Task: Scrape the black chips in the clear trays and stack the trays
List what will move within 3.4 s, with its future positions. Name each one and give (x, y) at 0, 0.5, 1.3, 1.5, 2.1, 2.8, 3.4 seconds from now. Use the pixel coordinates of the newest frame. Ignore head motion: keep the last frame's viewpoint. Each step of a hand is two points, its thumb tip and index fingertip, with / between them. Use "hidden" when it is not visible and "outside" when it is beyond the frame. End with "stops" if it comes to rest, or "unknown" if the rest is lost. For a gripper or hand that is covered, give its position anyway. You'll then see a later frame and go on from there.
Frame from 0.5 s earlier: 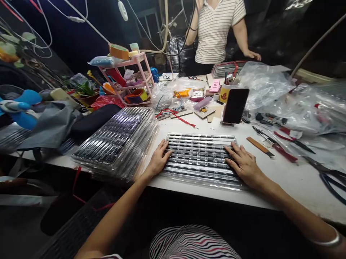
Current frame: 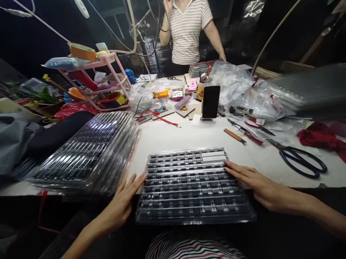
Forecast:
clear ribbed tray with white label: (190, 185) (192, 187) (187, 154) (188, 160) hidden hidden hidden
clear tray for black chips: (190, 190) (192, 191) (186, 148) (187, 156) (181, 153) (178, 154) (184, 156)
left hand: (131, 196)/(145, 176) (141, 192)/(146, 177) (140, 136)/(142, 146) (150, 149)/(147, 145) (146, 150)/(146, 143) (145, 153)/(146, 146) (145, 154)/(149, 146)
right hand: (251, 185)/(227, 168) (243, 186)/(232, 174) (216, 130)/(220, 133) (212, 139)/(219, 138) (200, 143)/(196, 147) (189, 149)/(186, 134) (211, 145)/(219, 138)

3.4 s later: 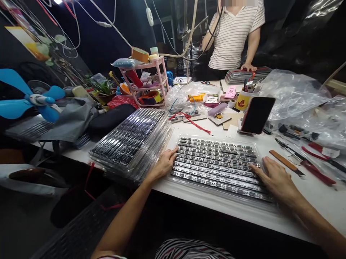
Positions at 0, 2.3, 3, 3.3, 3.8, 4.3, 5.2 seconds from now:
clear tray for black chips: (217, 168) hidden (290, 115) (300, 107) (254, 118) (226, 167) (218, 164)
left hand: (176, 154)/(180, 148) (181, 141)/(188, 142) (183, 139)/(187, 141) (185, 144)/(185, 139) (176, 154)/(172, 144) (166, 152)/(170, 148) (184, 161)/(184, 149)

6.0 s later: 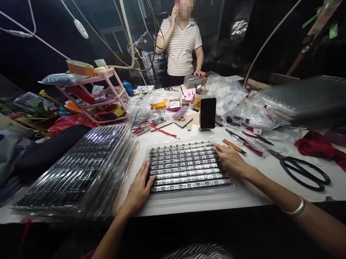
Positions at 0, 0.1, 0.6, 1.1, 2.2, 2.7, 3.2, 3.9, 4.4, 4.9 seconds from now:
clear ribbed tray with white label: hidden hidden hidden (185, 154) (186, 172) (139, 169) (81, 165) stops
clear tray for black chips: (187, 167) (188, 171) (192, 206) (185, 160) (186, 178) (186, 171) stops
left hand: (153, 175)/(149, 162) (147, 182)/(150, 168) (137, 217)/(144, 202) (130, 165)/(134, 162) (145, 179)/(145, 171) unknown
right hand: (221, 156)/(211, 150) (224, 159)/(213, 150) (248, 209)/(229, 185) (233, 152)/(228, 151) (231, 178)/(226, 166) (247, 177)/(239, 169) (219, 200)/(222, 169) (208, 197)/(210, 165) (183, 213)/(181, 177) (176, 212)/(174, 180)

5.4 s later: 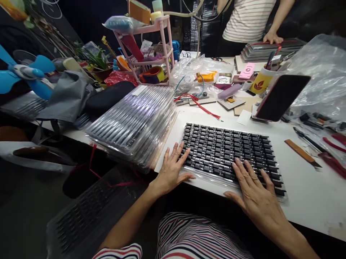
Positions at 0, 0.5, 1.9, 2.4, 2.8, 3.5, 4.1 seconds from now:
orange-handled scraper knife: (302, 154) (302, 154) (301, 152) (308, 141) (336, 133) (318, 134) (315, 137)
left hand: (194, 177)/(190, 149) (192, 176)/(194, 155) (190, 166)/(179, 140) (192, 140)/(181, 125) (196, 131)/(187, 119) (203, 140)/(195, 123) (229, 163)/(227, 136)
right hand: (230, 191)/(236, 163) (224, 190)/(234, 163) (308, 164)/(309, 156) (314, 148)/(312, 146) (314, 129)/(309, 133) (311, 130)/(314, 127) (319, 131)/(318, 120)

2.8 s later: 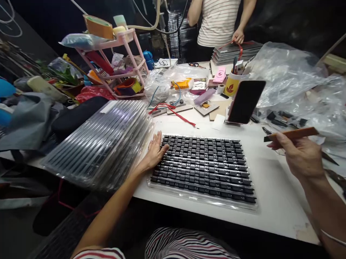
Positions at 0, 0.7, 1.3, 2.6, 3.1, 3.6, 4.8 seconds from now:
orange-handled scraper knife: (292, 135) (278, 138) (277, 141) (288, 183) (297, 185) (242, 161) (237, 142)
left hand: (169, 146)/(161, 133) (178, 153)/(170, 136) (202, 176)/(198, 147) (170, 212)/(163, 188) (211, 203)/(208, 183) (236, 191)/(225, 161) (237, 191)/(226, 161)
right hand: (273, 134)/(270, 137) (268, 136)/(272, 133) (273, 137)/(274, 125) (284, 184)/(291, 162) (305, 190)/(314, 161) (241, 165)/(243, 148) (237, 140)/(238, 124)

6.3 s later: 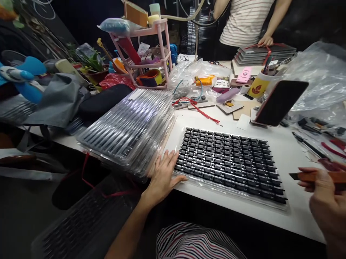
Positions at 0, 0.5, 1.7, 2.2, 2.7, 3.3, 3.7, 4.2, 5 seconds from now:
clear tray for black chips: (227, 162) (227, 162) (227, 162) (227, 162) (227, 162) (227, 162) (224, 159) (224, 158) (223, 156)
orange-handled scraper knife: (319, 177) (236, 136) (219, 132) (280, 147) (318, 199) (312, 190) (311, 191) (312, 190) (314, 190)
left hand: (186, 176)/(180, 151) (195, 163)/(192, 152) (224, 170)/(217, 149) (202, 164)/(195, 143) (185, 175)/(179, 153) (188, 174)/(180, 153) (187, 172)/(175, 148) (188, 172)/(173, 147) (187, 171)/(178, 148)
right hand: (309, 167)/(335, 157) (234, 137)/(234, 121) (216, 130)/(213, 121) (290, 137)/(296, 120) (312, 192)/(338, 193) (304, 184)/(328, 184) (304, 185)/(330, 190) (302, 187)/(326, 181) (314, 187)/(328, 182)

